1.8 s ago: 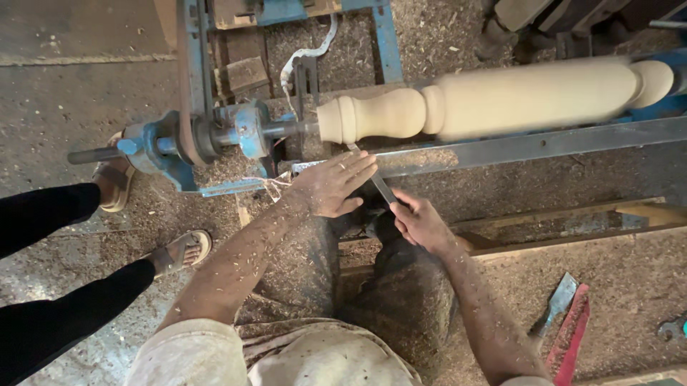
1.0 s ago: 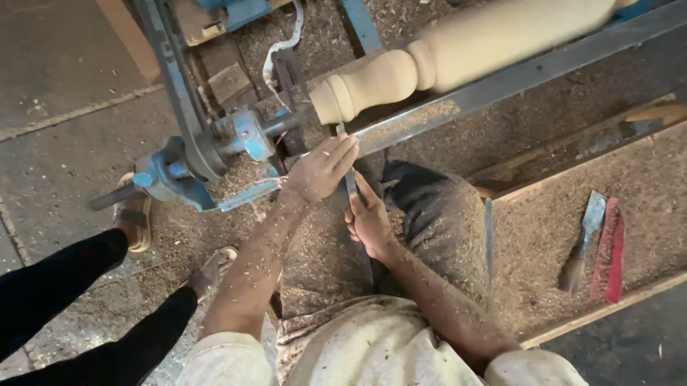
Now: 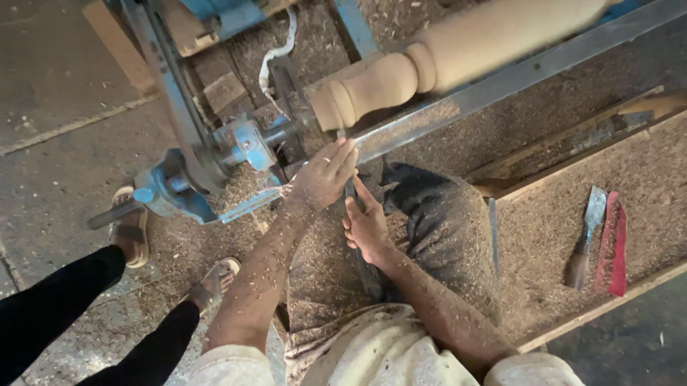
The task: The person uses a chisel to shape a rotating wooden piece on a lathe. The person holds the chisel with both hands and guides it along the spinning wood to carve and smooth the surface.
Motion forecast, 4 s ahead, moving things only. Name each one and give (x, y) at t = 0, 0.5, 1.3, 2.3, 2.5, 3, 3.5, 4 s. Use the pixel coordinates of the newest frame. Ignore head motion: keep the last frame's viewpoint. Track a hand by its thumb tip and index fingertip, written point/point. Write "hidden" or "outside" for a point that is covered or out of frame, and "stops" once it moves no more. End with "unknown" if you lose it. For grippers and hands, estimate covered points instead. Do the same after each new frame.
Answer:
narrow flat steel chisel: (352, 198) (352, 196) (350, 197) (398, 169) (396, 167) (393, 166) (405, 165) (400, 160)
left hand: (361, 168)/(360, 143) (362, 168)/(359, 142) (361, 170)/(359, 143) (374, 162)/(392, 133) (369, 162)/(387, 131) (371, 161)/(388, 130) (368, 173)/(391, 141) (369, 175)/(382, 141)
right hand: (347, 200)/(353, 177) (347, 199)/(353, 175) (345, 199)/(352, 176) (401, 176)/(391, 166) (400, 174)/(390, 163) (397, 174)/(388, 165) (411, 173)/(403, 165) (406, 166)/(399, 155)

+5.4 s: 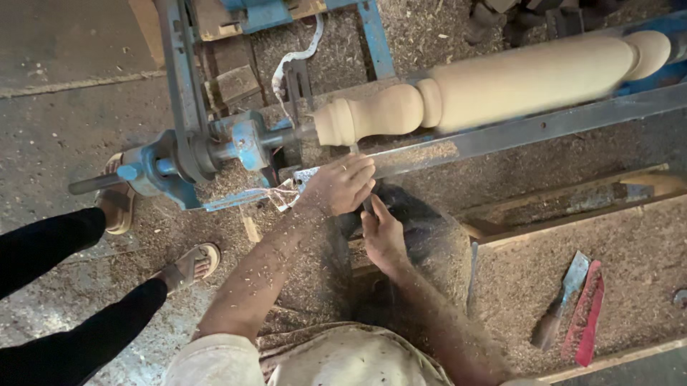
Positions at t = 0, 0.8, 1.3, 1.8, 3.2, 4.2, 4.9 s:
narrow flat steel chisel: (368, 206) (350, 212) (341, 222) (329, 228) (375, 213) (394, 201) (399, 188)
left hand: (375, 182)/(374, 164) (371, 173)/(367, 169) (360, 178)/(362, 167) (357, 178)/(355, 172) (368, 193)/(369, 165) (368, 203)/(378, 164) (365, 204)/(381, 162)
right hand: (365, 214)/(371, 196) (338, 212)/(348, 197) (332, 213)/(335, 212) (335, 207)/(322, 214) (372, 206)/(364, 213) (394, 198)/(387, 205) (402, 187)/(399, 196)

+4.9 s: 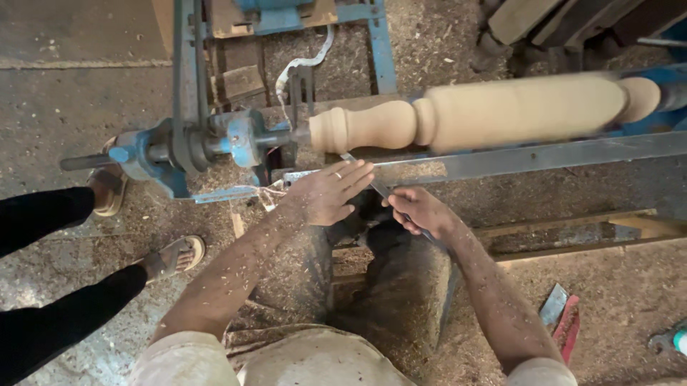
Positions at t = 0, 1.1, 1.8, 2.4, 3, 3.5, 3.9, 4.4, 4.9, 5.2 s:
narrow flat steel chisel: (389, 200) (501, 328) stops
long dark steel chisel: (451, 287) (443, 309) (475, 287) (380, 247) (378, 227) (376, 225) (374, 225) (375, 227) stops
left hand: (352, 211)/(372, 172) (370, 145)/(361, 108) (407, 195)/(386, 160) (358, 211)/(385, 194) (352, 198)/(372, 175) (353, 197)/(368, 174) (354, 195)/(368, 173) (354, 193)/(369, 171) (354, 190)/(372, 168) (356, 189)/(373, 167)
right hand: (391, 199)/(387, 208) (433, 330)/(445, 322) (451, 319)/(450, 319) (383, 251)/(368, 256) (381, 251)/(382, 225) (378, 249)/(380, 224) (375, 247)/(379, 223) (374, 247)/(376, 222) (371, 245)/(372, 222) (367, 244)/(370, 221)

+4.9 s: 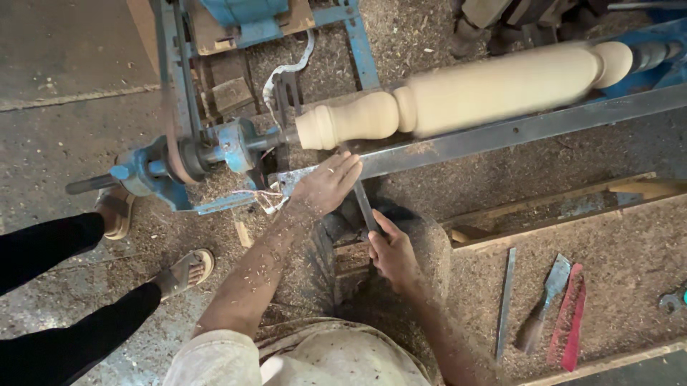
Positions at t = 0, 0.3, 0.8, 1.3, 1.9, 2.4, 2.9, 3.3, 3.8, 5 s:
long dark steel chisel: (368, 217) (366, 217) (361, 218) (354, 217) (349, 216) (367, 217) (373, 216) (380, 213) (388, 209) (387, 217)
left hand: (347, 183)/(361, 160) (349, 182)/(362, 159) (351, 180)/(363, 157) (354, 180)/(366, 156) (363, 182)/(374, 155) (375, 180)/(392, 162) (370, 181)/(382, 158) (368, 179)/(381, 156) (368, 179)/(377, 153) (386, 180)/(405, 158)
right hand: (370, 236)/(369, 214) (366, 235)/(367, 213) (359, 236)/(359, 215) (350, 235)/(354, 216) (341, 234)/(347, 215) (360, 234)/(367, 215) (370, 236)/(375, 214) (381, 233)/(381, 211) (393, 229)/(391, 207) (383, 241)/(389, 219)

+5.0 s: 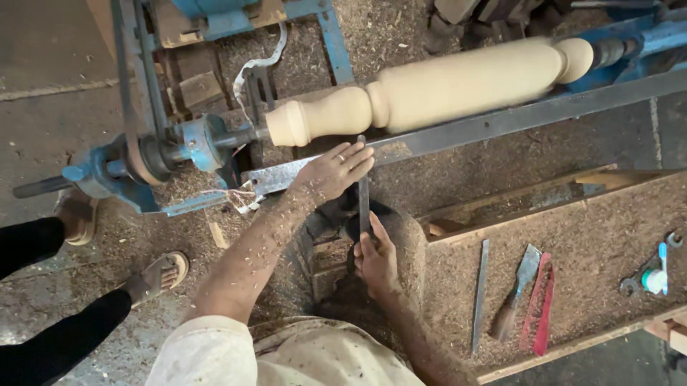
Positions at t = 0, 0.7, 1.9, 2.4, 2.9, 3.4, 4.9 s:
long dark steel chisel: (364, 212) (367, 210) (376, 205) (381, 203) (383, 199) (385, 197) (373, 206)
left hand: (362, 175)/(380, 153) (360, 173)/(372, 150) (359, 169)/(366, 147) (359, 166)/(362, 145) (356, 163)/(359, 144) (357, 163)/(355, 142) (356, 186)/(346, 154)
right hand: (361, 236)/(366, 215) (368, 235)/(370, 213) (382, 230)/(380, 207) (389, 225)/(386, 201) (392, 221)/(386, 195) (397, 217)/(390, 191) (394, 226)/(383, 207)

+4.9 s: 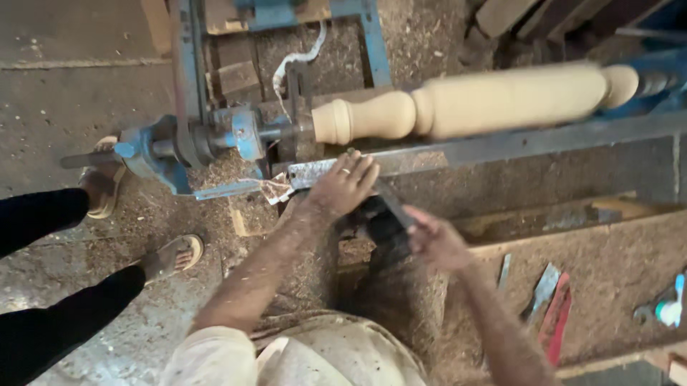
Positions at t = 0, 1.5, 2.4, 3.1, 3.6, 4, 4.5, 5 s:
long dark steel chisel: (398, 210) (352, 225) (340, 223) (353, 220) (364, 218) (347, 224) (334, 221) (342, 224)
left hand: (385, 189)/(379, 157) (342, 178)/(352, 159) (349, 187)/(350, 164) (344, 179)/(349, 158) (345, 183)/(345, 157) (348, 186)/(345, 161) stops
right hand: (416, 231)/(406, 212) (351, 240)/(354, 218) (338, 244)/(347, 221) (353, 237)/(356, 214) (367, 232)/(365, 208) (344, 240)/(348, 217) (327, 242)/(336, 219) (339, 241)/(346, 219)

